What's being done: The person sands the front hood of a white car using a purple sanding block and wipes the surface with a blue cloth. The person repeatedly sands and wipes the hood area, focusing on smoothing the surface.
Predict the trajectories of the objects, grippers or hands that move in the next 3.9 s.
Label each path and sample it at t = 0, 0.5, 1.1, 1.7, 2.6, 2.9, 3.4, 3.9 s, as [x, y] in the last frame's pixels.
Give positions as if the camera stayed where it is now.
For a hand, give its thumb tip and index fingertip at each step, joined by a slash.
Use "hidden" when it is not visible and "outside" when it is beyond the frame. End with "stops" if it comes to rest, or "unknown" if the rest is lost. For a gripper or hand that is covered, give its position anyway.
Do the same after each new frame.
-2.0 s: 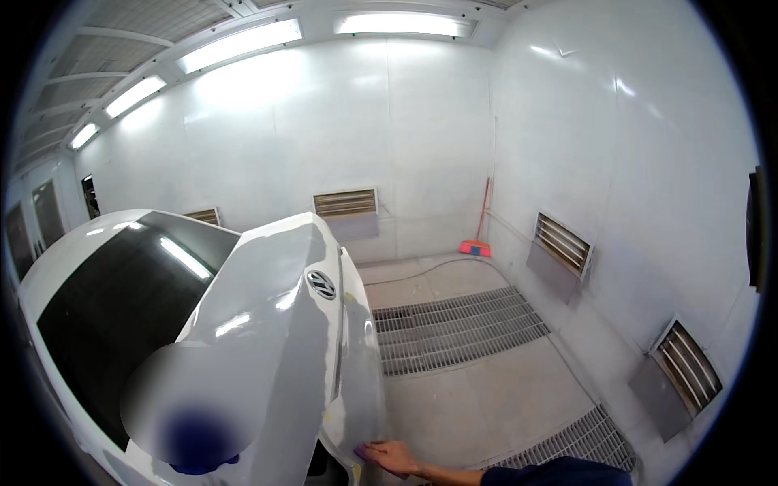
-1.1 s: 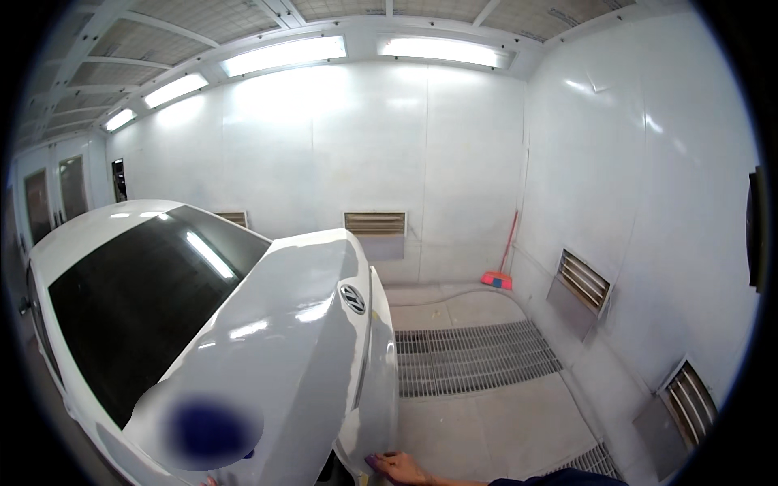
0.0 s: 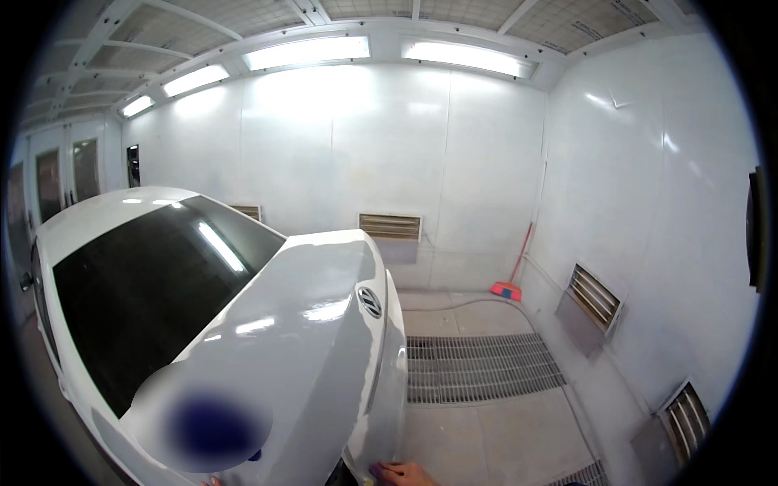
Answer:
right hand: [381, 478]/outside [377, 478]/[374, 482] [378, 482]/[375, 482] [377, 478]/[376, 478] [379, 470]/[377, 463] stops

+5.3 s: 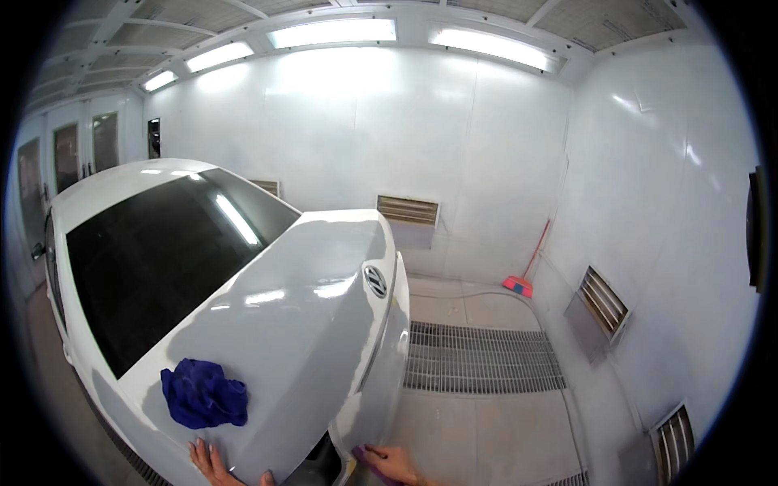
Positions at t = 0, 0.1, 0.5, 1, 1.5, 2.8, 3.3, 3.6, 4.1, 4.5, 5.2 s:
purple sanding block: [370, 460] [372, 462] [370, 461] [368, 459] [371, 458] [373, 460] [376, 460] [379, 465] outside outside [382, 453]
left hand: outside/[208, 450] outside/[209, 450] [266, 485]/[212, 452] outside/[210, 452] outside/[215, 453] outside/[217, 454] outside/[216, 452] outside/[217, 456] [260, 474]/[199, 441] [256, 480]/[189, 447] [251, 483]/[184, 450]
right hand: [365, 455]/[368, 446] [365, 453]/[367, 446] [365, 453]/[369, 447] [365, 453]/[367, 446] [364, 458]/[365, 458] [366, 459]/[366, 460] [367, 464]/[369, 464] [371, 456]/[374, 449] [401, 482]/[402, 449] outside/[346, 473] [379, 457]/[385, 442]

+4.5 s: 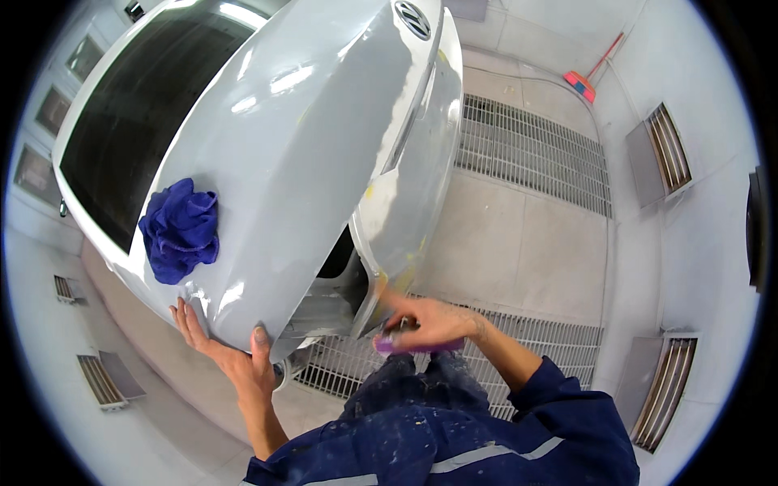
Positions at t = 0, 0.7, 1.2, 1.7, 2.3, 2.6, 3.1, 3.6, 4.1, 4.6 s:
purple sanding block: [411, 341] [424, 255] [430, 248] [434, 266] [433, 255] [425, 242] [446, 250] [451, 274] [428, 260] [424, 257]
left hand: [260, 326]/[183, 305] [254, 332]/[179, 313] [264, 336]/[185, 317] [273, 331]/[189, 314] [272, 331]/[190, 314] [271, 330]/[187, 316] [300, 309]/[224, 296] [302, 315]/[223, 301] [261, 327]/[179, 308] [256, 334]/[174, 315]
right hand: [400, 347]/[380, 286] [421, 260]/[430, 240] [425, 258]/[429, 239] [425, 259]/[428, 242] [426, 261]/[428, 239] [421, 253]/[420, 236] [453, 260]/[455, 246] [443, 259]/[445, 247] [424, 260]/[427, 240] [422, 265]/[424, 244]

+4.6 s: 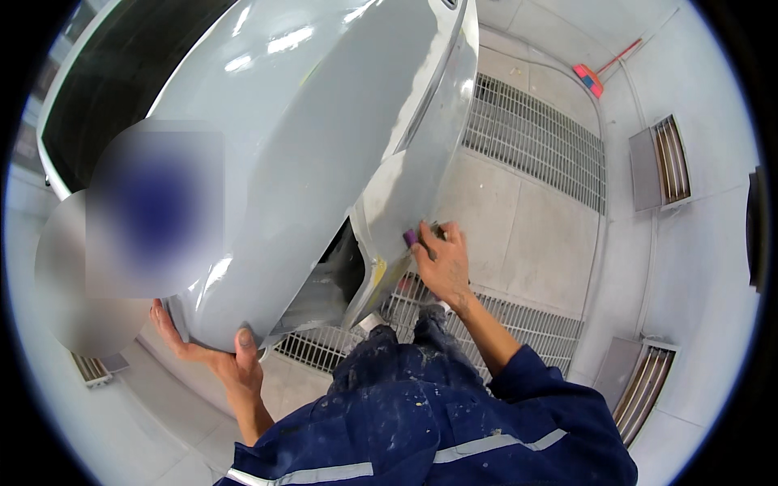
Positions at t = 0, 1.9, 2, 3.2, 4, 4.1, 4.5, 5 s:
purple sanding block: [421, 241] [426, 224] [426, 213] [429, 231] [434, 216] [429, 231] [448, 199] [443, 231]
left hand: [243, 329]/[152, 307] [336, 339]/[336, 335] [334, 339]/[335, 334] [341, 345]/[346, 338] [344, 341]/[350, 342] [342, 342]/[350, 345] [342, 340]/[349, 346] [342, 336]/[344, 341]
right hand: [418, 249]/[421, 226] [424, 222]/[440, 201] [426, 214]/[442, 193] [430, 239]/[432, 205] [433, 229]/[435, 196] [431, 240]/[431, 207] [438, 222]/[442, 190] [447, 239]/[431, 197]

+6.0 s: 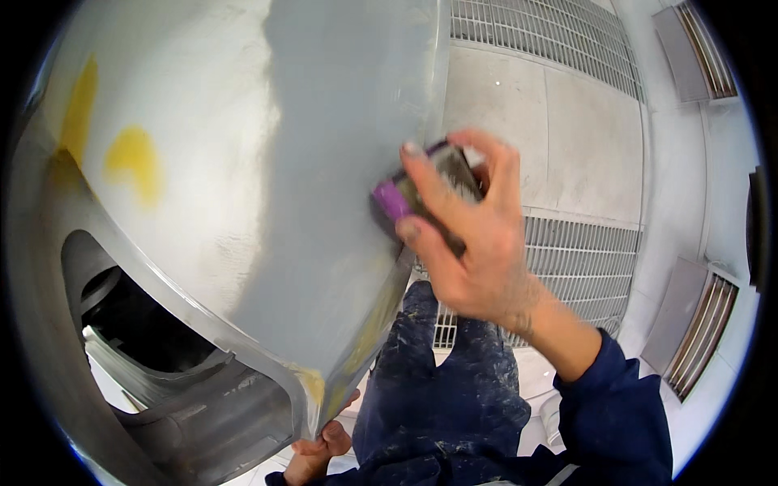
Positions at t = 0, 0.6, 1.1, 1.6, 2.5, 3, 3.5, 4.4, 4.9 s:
purple sanding block: [428, 197] [433, 194] [430, 178] [454, 211] [415, 241] [430, 147] [416, 195] [405, 224] [406, 225]
left hand: [329, 416]/[328, 386] [353, 420]/[344, 391] [345, 407]/[346, 384] [326, 404]/[346, 384] [310, 416]/[328, 390] [315, 410]/[336, 388] [315, 407]/[340, 388] [314, 404]/[345, 385] [315, 406]/[337, 383]
right hand: [415, 221]/[415, 155] [417, 199]/[423, 140] [416, 180]/[424, 120] [461, 223]/[423, 137] [402, 226]/[425, 151] [407, 171]/[419, 96] [410, 216]/[399, 150] [399, 270]/[388, 206] [392, 275]/[389, 201]

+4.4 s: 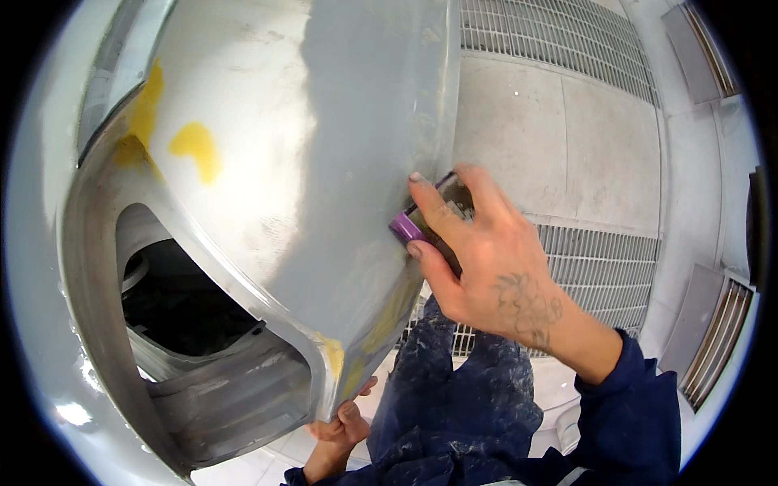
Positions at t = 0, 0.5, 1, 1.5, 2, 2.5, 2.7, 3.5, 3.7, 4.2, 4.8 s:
purple sanding block: [435, 222] [436, 224] [407, 306] [411, 284] [388, 352] [385, 334] [406, 277] [442, 219] [430, 290] [431, 265] [439, 234]
left hand: [338, 398]/[368, 383] [338, 400]/[361, 380] [306, 440]/[293, 392] [307, 432]/[289, 384] [282, 428]/[264, 383] [290, 427]/[271, 376] [291, 431]/[267, 380] [304, 441]/[292, 378] [297, 428]/[290, 368] [290, 417]/[306, 363] [285, 415]/[287, 356]
right hand: [429, 265]/[420, 206] [422, 270]/[421, 201] [391, 313]/[416, 261] [393, 294]/[425, 236] [365, 370]/[391, 314] [361, 369]/[387, 315] [378, 324]/[403, 274] [426, 246]/[459, 197] [424, 296]/[452, 250] [421, 280]/[449, 243] [440, 225]/[465, 191]

